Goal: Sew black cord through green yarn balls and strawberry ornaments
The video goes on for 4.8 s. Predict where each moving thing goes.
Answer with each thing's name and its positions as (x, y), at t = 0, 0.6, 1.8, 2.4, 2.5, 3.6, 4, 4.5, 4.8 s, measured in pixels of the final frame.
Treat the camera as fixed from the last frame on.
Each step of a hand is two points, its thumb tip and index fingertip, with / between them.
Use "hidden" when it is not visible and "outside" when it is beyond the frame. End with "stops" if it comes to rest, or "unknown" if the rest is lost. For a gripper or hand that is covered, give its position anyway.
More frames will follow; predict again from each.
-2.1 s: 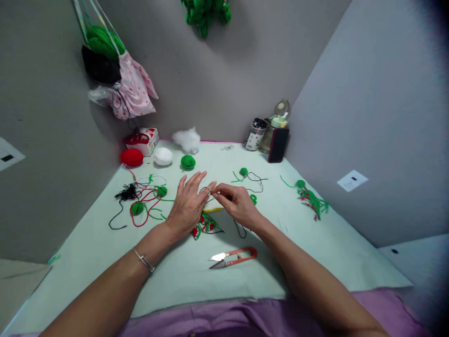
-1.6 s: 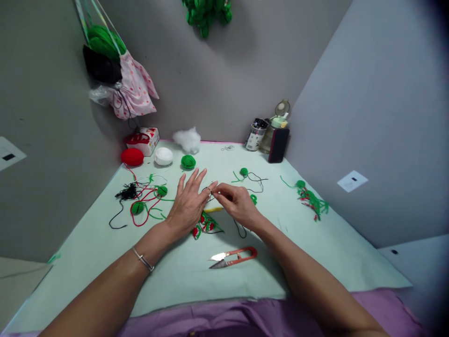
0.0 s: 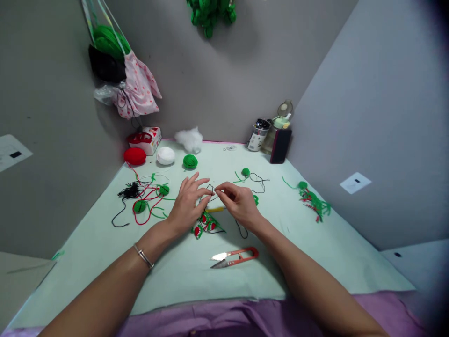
black cord with needle: (237, 225) (207, 200) (207, 201) (219, 196) (219, 197) (228, 199) (231, 181) (232, 176) (231, 173)
left hand: (209, 196)/(213, 196) (210, 190)/(208, 192) (210, 192)/(207, 193) (175, 171)/(171, 175) (186, 175)/(183, 178) (214, 198)/(212, 204) (207, 190)/(204, 200) (200, 181)/(198, 189) (197, 179)/(196, 181)
right hand: (218, 192)/(215, 194) (216, 194)/(213, 196) (216, 194)/(214, 196) (226, 189)/(223, 191) (223, 191)/(221, 193) (235, 175)/(238, 177) (262, 163)/(267, 165) (276, 156)/(282, 160) (278, 155)/(283, 160)

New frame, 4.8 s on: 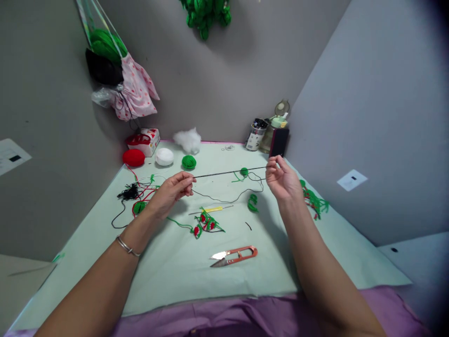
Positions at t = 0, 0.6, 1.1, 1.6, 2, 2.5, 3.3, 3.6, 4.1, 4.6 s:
black cord with needle: (229, 172) (218, 186) (220, 190) (222, 187) (238, 174) (226, 198) (211, 196) (227, 174) (237, 170) (255, 186)
left hand: (195, 179)/(194, 181) (175, 167)/(173, 173) (218, 198)/(222, 208) (225, 202)/(232, 206) (196, 187)/(198, 195) (223, 206)/(225, 214) (211, 193)/(209, 200) (198, 182)/(197, 191) (190, 180)/(190, 186) (211, 194)/(210, 201)
right hand: (275, 154)/(280, 159) (262, 159)/(264, 163) (257, 161)/(259, 165) (255, 161)/(255, 165) (300, 148)/(303, 153) (237, 174)/(236, 178) (212, 201)/(211, 198) (250, 165)/(246, 174) (282, 160)/(278, 166) (214, 194)/(215, 202)

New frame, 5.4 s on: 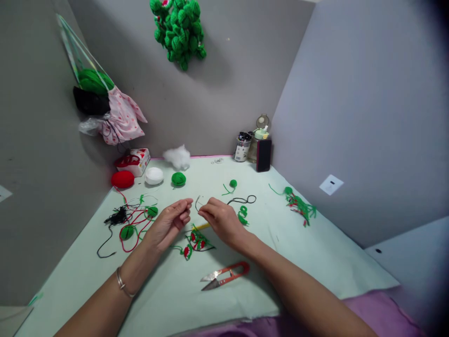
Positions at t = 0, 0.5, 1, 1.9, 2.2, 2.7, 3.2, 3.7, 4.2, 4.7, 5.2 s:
black cord with needle: (241, 200) (239, 200) (242, 200) (239, 201) (240, 201) (241, 201) (239, 201) (218, 214) (238, 202) (241, 204) (215, 221)
left hand: (188, 203)/(191, 203) (189, 206)/(186, 192) (193, 210)/(195, 215) (200, 221)/(201, 223) (197, 218)/(192, 221) (196, 216)/(192, 218) (193, 212)/(186, 214) (194, 213)/(193, 211) (184, 202)/(185, 203) (198, 217)/(202, 220) (196, 215)/(190, 218)
right hand: (200, 212)/(199, 217) (202, 212)/(201, 217) (207, 204)/(207, 209) (202, 213)/(200, 219) (204, 209)/(201, 214) (203, 212)/(204, 218) (202, 213)/(204, 219) (210, 203)/(211, 208) (201, 214)/(200, 218) (204, 211)/(204, 217) (207, 208)/(206, 213)

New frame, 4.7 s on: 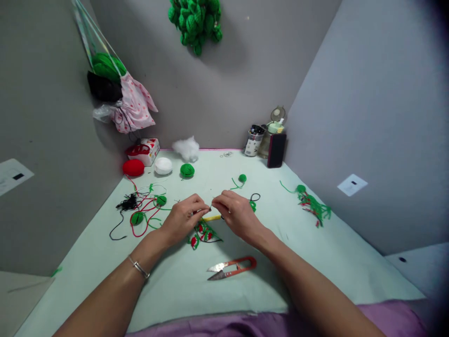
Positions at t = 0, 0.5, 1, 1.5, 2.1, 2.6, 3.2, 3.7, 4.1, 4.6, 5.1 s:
black cord with needle: (252, 198) (224, 214) (225, 213) (227, 211) (239, 194) (222, 216) (224, 216) (225, 222) (224, 218) (209, 216) (208, 216)
small green crocheted ball: (242, 178) (242, 178) (242, 178) (242, 178) (242, 178) (242, 178) (231, 180) (212, 209) (189, 190) (199, 193) (202, 201)
left hand: (206, 209)/(209, 212) (204, 207)/(198, 209) (192, 194)/(184, 191) (194, 201)/(195, 203) (151, 174)/(150, 174) (158, 175)/(155, 175) (202, 200)/(203, 195) (217, 217)/(216, 203) (189, 190)/(184, 189) (197, 193)/(199, 188) (204, 200)/(202, 188)
right hand: (213, 203)/(212, 209) (215, 200)/(214, 206) (219, 198)/(218, 204) (221, 194)/(219, 201) (293, 148)/(300, 128) (282, 147)/(277, 137) (227, 181)/(229, 183) (208, 195)/(216, 216) (227, 185)/(223, 177) (210, 203)/(208, 207) (210, 205)/(210, 210)

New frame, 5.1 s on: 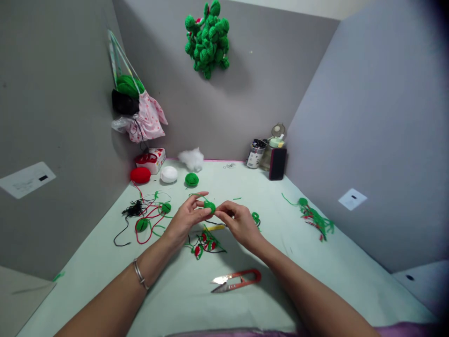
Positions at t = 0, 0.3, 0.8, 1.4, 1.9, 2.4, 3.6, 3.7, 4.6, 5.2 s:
black cord with needle: (214, 224) (214, 223) (218, 224) (220, 224) (223, 225) (225, 227) (233, 203) (236, 205) (215, 226) (242, 206)
small green crocheted ball: (210, 208) (207, 208) (210, 205) (210, 205) (213, 207) (214, 211) (217, 223) (218, 224) (205, 213) (206, 216)
green crocheted leaf with curly stem: (255, 219) (255, 219) (255, 219) (255, 219) (255, 219) (255, 219) (247, 226) (241, 233) (229, 234) (229, 234)
left hand: (212, 208)/(209, 196) (200, 196)/(197, 197) (195, 191)/(198, 191) (210, 206)/(209, 200) (213, 211)/(205, 206) (217, 216)/(204, 215) (220, 221)/(210, 221) (218, 220)/(211, 221) (209, 204)/(213, 207) (208, 203)/(209, 213)
right hand: (216, 213)/(216, 218) (213, 213)/(215, 218) (218, 208)/(218, 213) (218, 212)/(215, 214) (218, 211)/(218, 214) (218, 214)/(217, 212) (256, 180)/(255, 183) (256, 179)/(258, 182) (217, 211)/(214, 220) (272, 184)/(268, 185)

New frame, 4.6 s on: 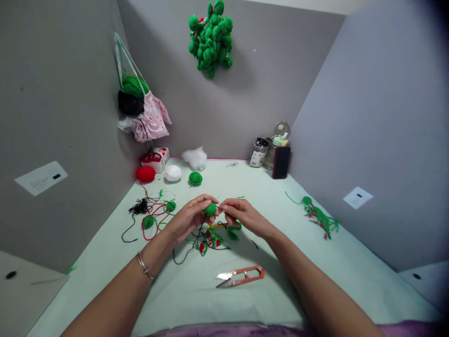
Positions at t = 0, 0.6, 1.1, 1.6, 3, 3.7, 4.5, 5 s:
black cord with needle: (220, 224) (246, 204) (233, 210) (233, 210) (250, 207) (222, 219) (219, 220) (248, 207)
small green crocheted ball: (210, 210) (211, 213) (213, 214) (215, 215) (213, 203) (212, 200) (212, 202) (214, 204)
left hand: (214, 202)/(218, 205) (212, 201)/(213, 211) (214, 203)/(214, 212) (218, 207)/(220, 208) (218, 208)/(212, 200) (214, 205)/(209, 197) (215, 207)/(208, 199) (217, 207)/(209, 203)
right hand: (221, 208)/(219, 218) (276, 183)/(271, 183) (233, 198)/(238, 209) (235, 195)/(230, 197) (225, 213)/(216, 218) (223, 209)/(218, 214) (222, 211)/(219, 216) (220, 211)/(218, 218)

